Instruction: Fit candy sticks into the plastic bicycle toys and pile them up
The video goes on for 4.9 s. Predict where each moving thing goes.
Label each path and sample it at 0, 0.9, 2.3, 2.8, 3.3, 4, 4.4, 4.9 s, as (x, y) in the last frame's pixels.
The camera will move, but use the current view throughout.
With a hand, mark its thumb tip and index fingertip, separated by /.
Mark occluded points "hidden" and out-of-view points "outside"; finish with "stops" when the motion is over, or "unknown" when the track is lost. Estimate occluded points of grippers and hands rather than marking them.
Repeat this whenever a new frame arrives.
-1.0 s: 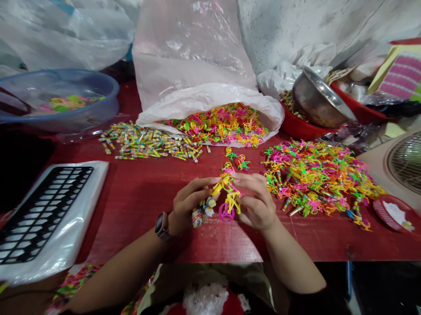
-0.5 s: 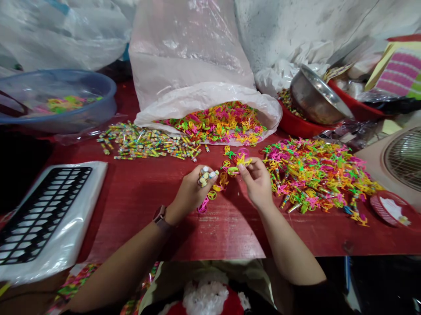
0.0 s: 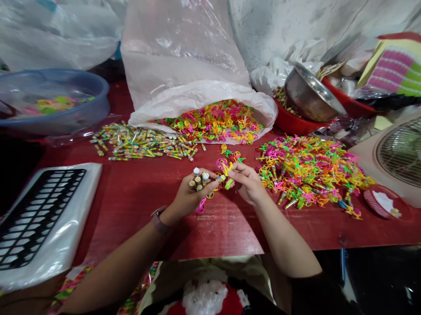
first bunch of candy sticks: (199, 179) (187, 166) (202, 178) (203, 181) (192, 168) (208, 178) (206, 175) (207, 181)
yellow toy bicycle with orange-yellow wheels: (218, 181) (218, 181) (223, 174) (222, 175) hidden hidden hidden hidden
green toy bicycle with orange wheels: (237, 157) (237, 157) (237, 157) (237, 157) (237, 157) (238, 161) (228, 165) (224, 175)
left hand: (220, 186)/(216, 179) (209, 167)/(202, 169) (218, 182)/(214, 180) (209, 181)/(213, 178) (205, 168)/(203, 172) (220, 183)/(214, 183) (218, 179)/(213, 184) (218, 183)/(216, 181)
right hand: (226, 173)/(228, 175) (220, 180)/(228, 175) (225, 175)/(222, 161) (224, 176)/(220, 165) (296, 154)/(314, 140) (238, 160)/(238, 161) (227, 165)/(230, 163) (224, 171)/(225, 173)

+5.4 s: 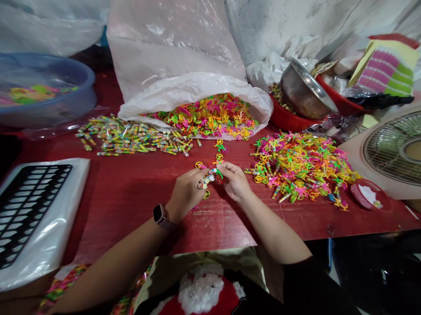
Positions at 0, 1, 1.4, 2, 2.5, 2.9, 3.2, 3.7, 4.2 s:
first bunch of candy sticks: (207, 180) (186, 164) (191, 162) (199, 175) (201, 178) (199, 175) (202, 179) (204, 176) (187, 161)
pink toy bicycle with yellow wheel: (204, 196) (197, 199) (219, 173) (220, 170) (217, 169) (224, 161) (214, 169) (227, 165) hidden
left hand: (204, 180)/(212, 173) (199, 159)/(195, 165) (206, 163)/(201, 169) (215, 177)/(211, 176) (214, 176)/(213, 176) (209, 173)/(210, 171) (213, 178)/(215, 174) (213, 174)/(212, 172) (203, 157)/(199, 169)
right hand: (217, 166)/(219, 170) (203, 186)/(205, 179) (213, 174)/(214, 172) (222, 168)/(217, 156) (219, 168)/(215, 154) (232, 157)/(228, 146) (219, 165)/(215, 163) (232, 157)/(231, 159) (220, 171)/(215, 163)

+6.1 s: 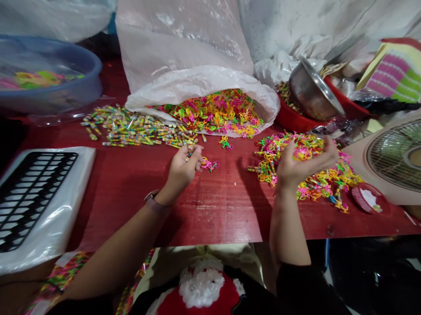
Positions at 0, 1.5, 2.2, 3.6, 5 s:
first bunch of candy sticks: (190, 152) (205, 173) (200, 167) (205, 166) hidden
pink toy bicycle with orange wheel: (209, 164) (223, 166) hidden hidden hidden
green toy bicycle with yellow and pink wheels: (225, 143) (225, 143) (225, 143) (220, 157) hidden
left hand: (202, 148)/(202, 150) (220, 168)/(214, 179) (216, 166)/(210, 158) (215, 164)/(215, 165) (184, 143)/(180, 136)

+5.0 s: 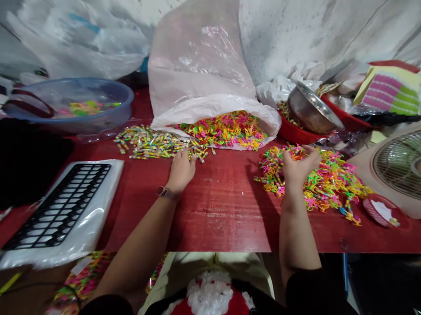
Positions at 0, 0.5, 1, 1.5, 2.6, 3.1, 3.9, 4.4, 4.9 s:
handful of colorful toy bicycles: hidden (227, 131) (233, 146) (236, 155) stops
left hand: (197, 156)/(193, 150) (192, 159)/(188, 155) (187, 167)/(177, 150) (190, 171)/(172, 165) (191, 160)/(187, 159) (200, 160)/(195, 159) (198, 158)/(202, 152) (197, 167)/(197, 162) (204, 165)/(210, 160)
right hand: (289, 150)/(300, 143) (217, 139)/(221, 129) (228, 160)/(225, 151) (233, 175)/(232, 173) (232, 178)/(231, 173) (233, 178)/(231, 173) (232, 178)/(231, 174) (232, 178)/(231, 174) (234, 182)/(232, 174)

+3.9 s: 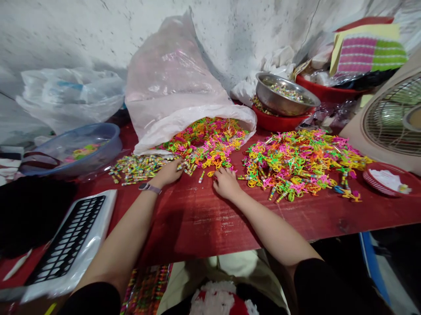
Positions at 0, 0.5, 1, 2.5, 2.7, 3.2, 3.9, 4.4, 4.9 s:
second bunch of candy sticks: hidden hidden (188, 171) (183, 176) (192, 179) (185, 180) (193, 185) (200, 190) (188, 180)
pink toy bicycle with yellow and lime wheels: hidden hidden hidden (202, 184) (205, 178) (209, 173) (208, 184) (207, 185) hidden
left hand: (181, 170)/(185, 163) (183, 178)/(183, 174) (189, 175)/(195, 169) (196, 174)/(194, 175) (205, 182)/(200, 181) (201, 183)/(194, 180) (204, 190)/(194, 187) (205, 191)/(200, 188) (201, 181)/(193, 182)
right hand: (215, 181)/(214, 177) (214, 181)/(214, 177) (217, 184)/(214, 177) (199, 178)/(203, 174) (202, 174)/(209, 172) (202, 173)/(208, 172) (203, 176)/(208, 177) (202, 178)/(209, 180) (269, 137)/(270, 132)

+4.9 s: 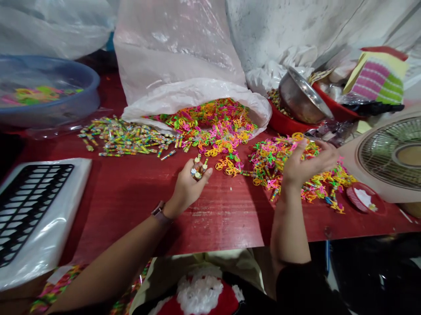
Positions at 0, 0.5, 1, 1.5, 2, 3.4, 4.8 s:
second bunch of candy sticks: (197, 169) (202, 171) (207, 180) (206, 179) (207, 177) (204, 180) (202, 174)
toy bicycle with orange and magenta wheels: (230, 168) (231, 163) (223, 172) (219, 171) (229, 168) hidden hidden
left hand: (213, 173)/(202, 172) (215, 173)/(206, 172) (219, 185)/(211, 181) (215, 181)/(206, 181) (214, 179)/(208, 179) (214, 181)/(213, 182) (217, 175)/(206, 172)
right hand: (303, 143)/(304, 137) (232, 165)/(231, 164) (223, 167)/(223, 171) (220, 165)/(224, 174) (229, 162)/(229, 169) (216, 170)/(221, 174) (226, 172)/(228, 166)

